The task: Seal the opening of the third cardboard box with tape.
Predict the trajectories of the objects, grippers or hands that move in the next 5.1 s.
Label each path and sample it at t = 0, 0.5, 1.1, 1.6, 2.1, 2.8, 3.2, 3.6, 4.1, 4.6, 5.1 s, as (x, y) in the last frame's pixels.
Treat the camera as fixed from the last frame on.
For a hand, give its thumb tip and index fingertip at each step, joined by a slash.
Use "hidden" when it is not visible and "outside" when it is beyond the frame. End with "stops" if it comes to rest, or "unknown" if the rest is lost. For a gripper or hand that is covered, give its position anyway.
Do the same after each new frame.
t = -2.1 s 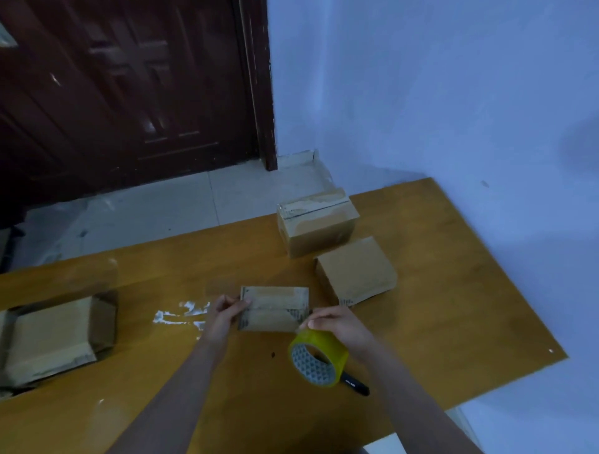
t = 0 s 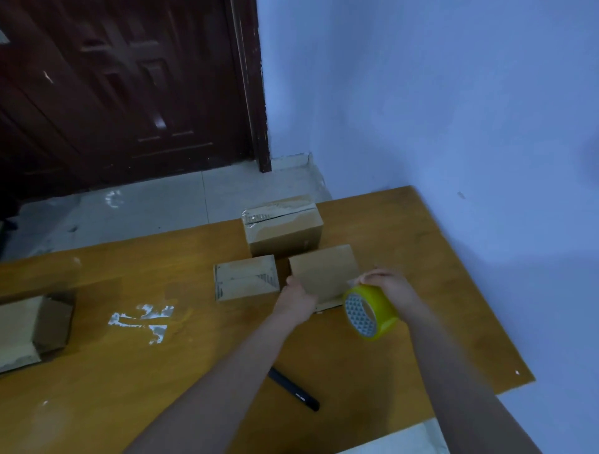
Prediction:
medium cardboard box with printed flaps: (324, 276) (331, 279) (216, 358) (175, 342) (229, 304) (205, 347) stops
yellow tape roll: (370, 311) (387, 354) (277, 434) (219, 419) (263, 369) (271, 398) (245, 376) (222, 338) (251, 353) (285, 332) (281, 334)
left hand: (313, 289)/(296, 280) (301, 293)/(297, 285) (189, 394)/(171, 361) (151, 376)/(134, 347) (208, 333)/(189, 308) (175, 392)/(153, 352) (209, 348)/(206, 348) (186, 308)/(170, 334) (119, 345)/(114, 366) (138, 360)/(143, 377) (143, 360)/(142, 375)
right hand: (361, 277)/(356, 279) (371, 317)/(365, 318) (254, 400)/(256, 401) (197, 386)/(193, 392) (252, 334)/(247, 337) (253, 365)/(250, 369) (224, 336)/(215, 346) (183, 299)/(191, 307) (218, 342)/(249, 341) (259, 329)/(283, 326) (257, 315)/(287, 323)

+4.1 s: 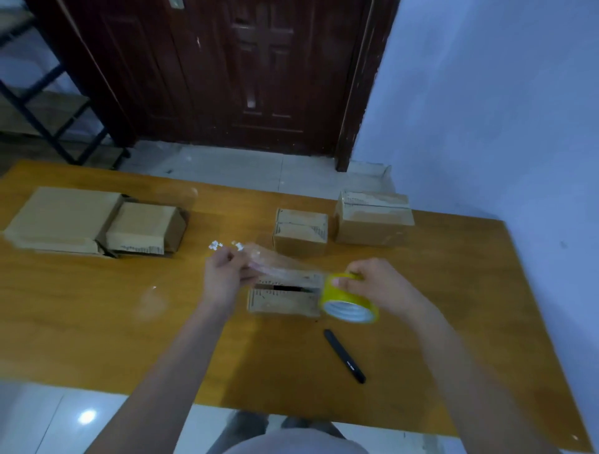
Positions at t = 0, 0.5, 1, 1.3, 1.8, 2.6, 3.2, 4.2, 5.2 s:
medium cardboard box with printed flaps: (285, 293) (285, 293) (285, 293) (285, 293) (285, 293) (285, 293) (284, 284) (278, 273) (280, 271)
yellow tape roll: (349, 299) (369, 298) (366, 299) (348, 294) (342, 297) (333, 299) (322, 312) (310, 337) (314, 336)
black utility knife: (343, 356) (343, 356) (343, 356) (343, 356) (343, 356) (343, 356) (343, 356) (343, 356) (363, 323)
left hand: (249, 255)/(248, 267) (255, 273)/(257, 287) (248, 278)/(248, 288) (241, 273)/(253, 279) (236, 277)/(246, 274) (243, 274)/(242, 287) (252, 272)/(260, 274) (308, 307)/(284, 273) (323, 317)/(283, 272)
right hand: (328, 279)/(347, 291) (348, 288)/(369, 294) (349, 276)/(373, 292) (337, 271)/(352, 287) (329, 276)/(341, 289) (325, 279)/(335, 294) (322, 289)/(327, 304) (305, 316)/(312, 331) (362, 329)/(362, 324)

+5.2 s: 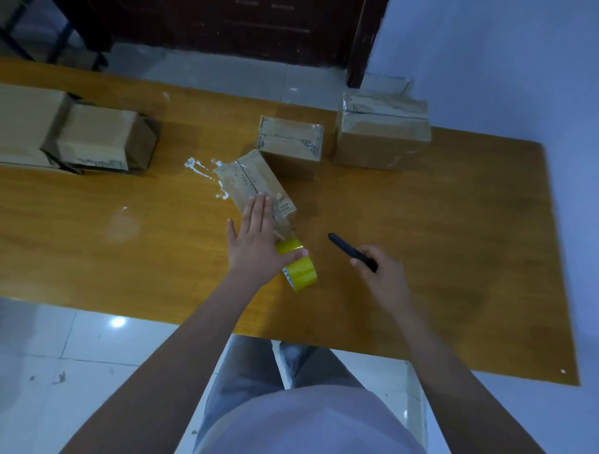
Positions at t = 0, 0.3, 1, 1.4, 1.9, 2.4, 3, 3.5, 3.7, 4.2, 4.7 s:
medium cardboard box with printed flaps: (256, 190) (254, 189) (255, 189) (254, 189) (252, 192) (255, 192) (256, 230) stops
yellow tape roll: (297, 265) (296, 265) (297, 266) (297, 266) (297, 268) (302, 275) (338, 238) (320, 187) (308, 169) (303, 281) (308, 281)
black utility knife: (355, 254) (336, 237) (314, 234) (349, 239) (350, 252) stops
left hand: (308, 246)/(264, 193) (308, 248)/(264, 194) (308, 248)/(263, 195) (309, 248)/(263, 194) (301, 243)/(264, 196) (281, 228)/(264, 211) (328, 192)/(303, 193) (303, 138)/(298, 155) (295, 148)/(296, 160) (287, 167)/(285, 182) (289, 179)/(287, 192)
right hand: (353, 259)/(354, 255) (336, 242)/(333, 237) (312, 230)/(315, 239) (349, 236)/(361, 239) (287, 245)/(286, 244) (300, 261)/(299, 261) (334, 215)/(335, 214) (323, 131)/(335, 113) (324, 149)/(316, 158) (305, 241)/(319, 274) (305, 247)/(314, 272)

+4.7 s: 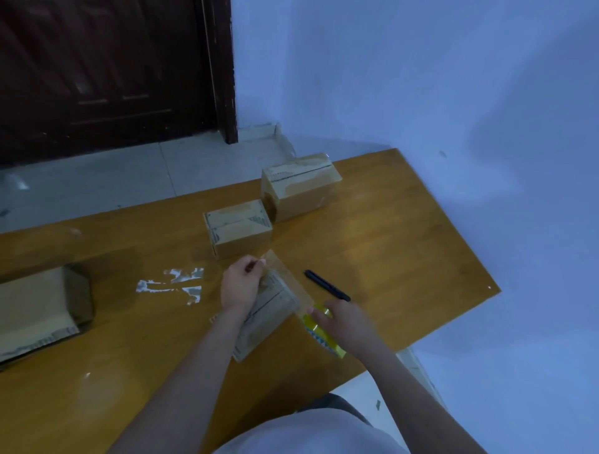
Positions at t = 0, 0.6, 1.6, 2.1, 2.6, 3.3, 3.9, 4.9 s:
medium cardboard box with printed flaps: (261, 315) (261, 315) (266, 317) (264, 289) (261, 296) (264, 295) stops
yellow tape roll: (326, 332) (313, 330) (310, 330) (299, 317) (314, 344) (320, 339) stops
black utility knife: (328, 286) (328, 286) (328, 286) (328, 286) (328, 286) (324, 286) (324, 299) (353, 282)
left hand: (263, 258)/(264, 269) (260, 269)/(262, 276) (262, 274)/(260, 287) (274, 246)/(267, 255) (306, 310)/(270, 283) (312, 315)/(270, 269) (318, 314)/(271, 269) (298, 297)/(268, 272)
right hand: (309, 306)/(324, 322) (298, 311)/(315, 326) (297, 310)/(311, 325) (295, 305)/(298, 316) (307, 319)/(303, 329) (323, 286)/(323, 278) (336, 299)/(328, 302) (301, 321)/(298, 323)

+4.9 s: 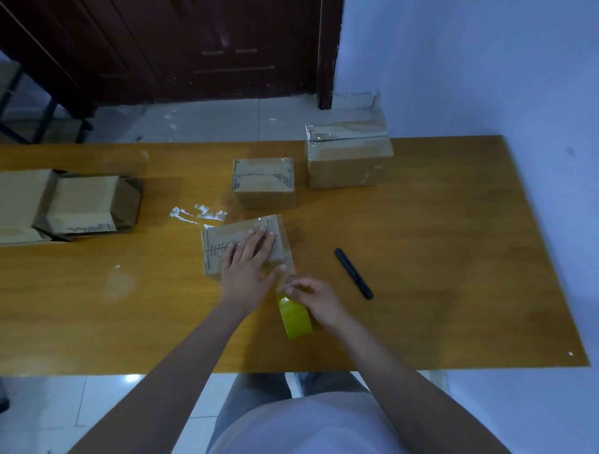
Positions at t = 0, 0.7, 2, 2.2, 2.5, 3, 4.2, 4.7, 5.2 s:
medium cardboard box with printed flaps: (244, 246) (243, 243) (244, 255) (244, 254) (243, 253) (242, 252) (240, 252) (244, 250) (213, 239)
yellow tape roll: (295, 315) (303, 312) (306, 293) (308, 292) (312, 296) (321, 293) (323, 292) (303, 282) (250, 308)
left hand: (285, 264)/(270, 231) (276, 256)/(265, 229) (276, 217)/(270, 219) (283, 217)/(274, 220) (287, 218)/(280, 225) (278, 241)/(280, 241) (258, 224)/(258, 218) (234, 278)/(231, 226) (238, 264)/(223, 221)
right hand: (285, 290)/(281, 291) (299, 291)/(295, 290) (302, 272)/(300, 273) (305, 273)/(302, 273) (309, 279)/(307, 280) (317, 272)/(314, 273) (318, 269)/(314, 271) (297, 257)/(286, 257) (245, 289)/(240, 290)

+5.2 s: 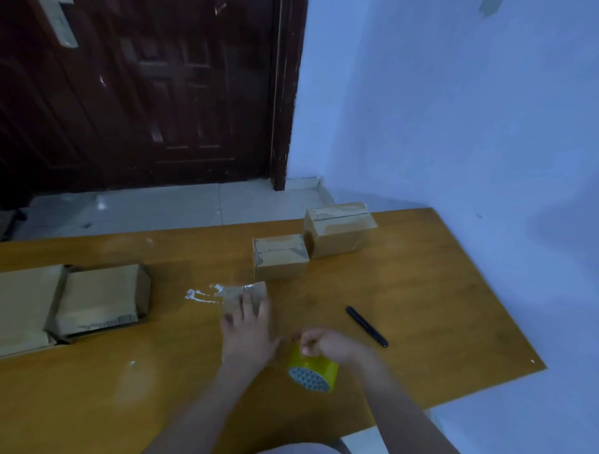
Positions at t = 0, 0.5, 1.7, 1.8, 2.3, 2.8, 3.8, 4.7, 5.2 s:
yellow tape roll: (314, 368) (316, 348) (310, 356) (312, 353) (304, 325) (297, 371) (283, 368) (287, 365) (294, 365)
left hand: (283, 331)/(262, 294) (251, 334)/(270, 306) (316, 321)/(303, 324) (310, 317)/(299, 325) (296, 279)/(289, 289) (289, 273)/(283, 284) (283, 281)/(276, 291) (273, 281)/(273, 282) (292, 341)/(278, 315)
right hand: (301, 352)/(303, 352) (308, 326)/(308, 330) (306, 325)/(302, 328) (305, 320)/(303, 325) (300, 321)/(299, 330) (293, 336)/(299, 360) (280, 341)/(289, 359) (280, 333)/(286, 357) (294, 348)/(298, 367)

